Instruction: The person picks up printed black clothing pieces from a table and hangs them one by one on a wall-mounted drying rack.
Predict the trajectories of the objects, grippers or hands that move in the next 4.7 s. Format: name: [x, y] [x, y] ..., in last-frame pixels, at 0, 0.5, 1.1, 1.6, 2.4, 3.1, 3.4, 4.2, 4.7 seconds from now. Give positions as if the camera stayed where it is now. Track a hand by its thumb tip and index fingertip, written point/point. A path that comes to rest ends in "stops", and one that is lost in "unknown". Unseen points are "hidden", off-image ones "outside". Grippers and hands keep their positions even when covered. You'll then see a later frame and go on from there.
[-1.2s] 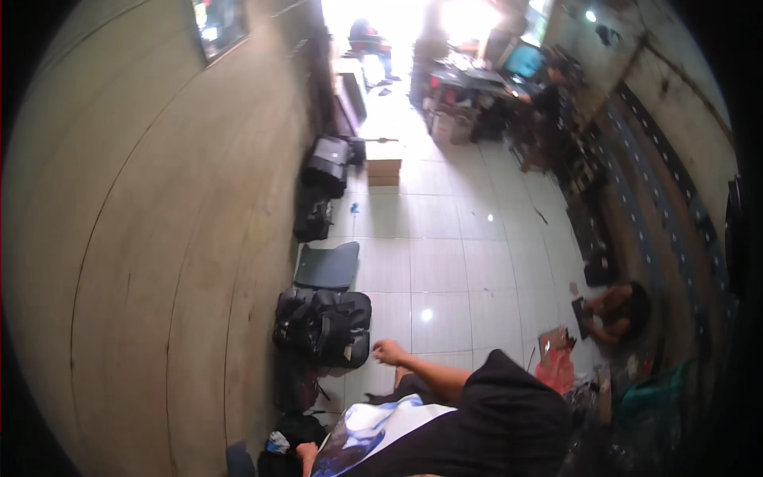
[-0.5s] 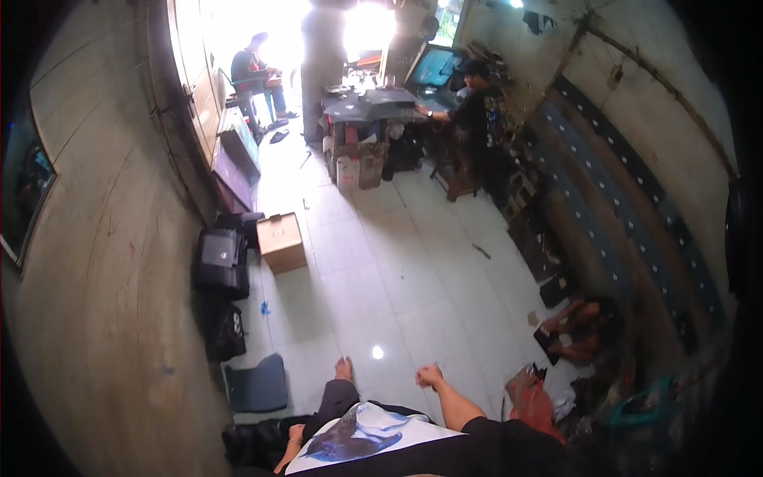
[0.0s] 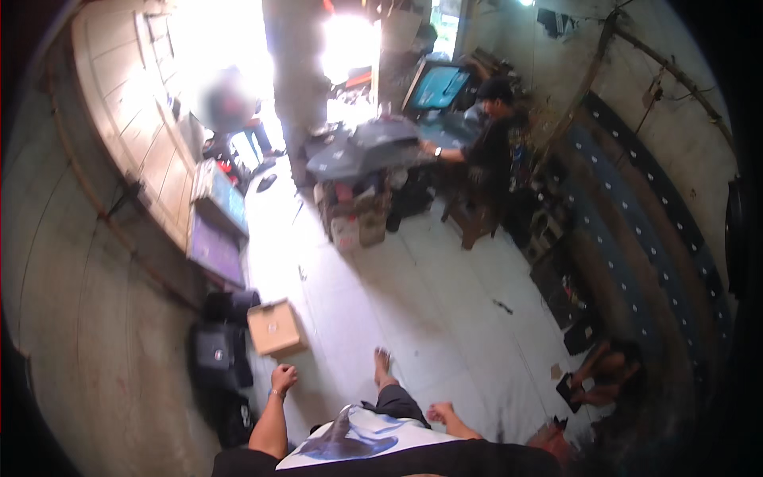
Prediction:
dark fabric piece with white JUST DO IT print: [335, 160] [335, 160] [335, 160] [339, 159] [332, 116] [354, 386] outside outside hidden
dark fabric piece with white JUST DO IT print: [384, 157] [384, 157] [384, 157] [384, 161] [420, 131] [441, 204] [368, 314] outside hidden
left hand: [295, 369]/[296, 372] [319, 312]/[318, 319] [323, 168]/[316, 165] [326, 168]/[318, 166] [288, 136]/[280, 128] [368, 425]/[355, 425] outside unknown
right hand: [431, 404]/[430, 406] [455, 265]/[453, 266] [393, 186]/[397, 200] [395, 185]/[398, 189] [432, 127]/[428, 121] [426, 191]/[423, 188] [342, 289]/[339, 283] outside unknown

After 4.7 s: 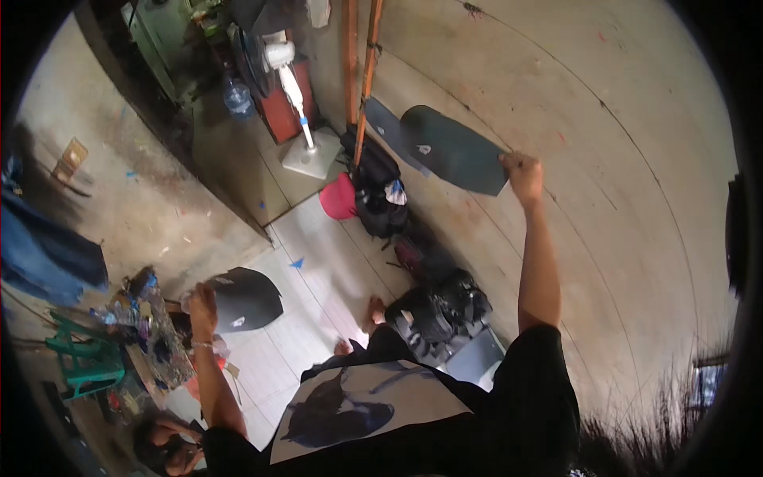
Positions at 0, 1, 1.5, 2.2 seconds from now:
dark fabric piece with white JUST DO IT print: [243, 301] [289, 231] [304, 194] [465, 207]
dark fabric piece with white JUST DO IT print: [455, 151] [427, 171] [436, 177] [436, 177]
left hand: [209, 290]/[208, 291] [265, 209]/[262, 204] [269, 144]/[270, 132] [432, 168]/[430, 163]
right hand: [502, 160]/[502, 165] [460, 210]/[470, 204] [376, 213]/[369, 208] [505, 254]/[506, 258]

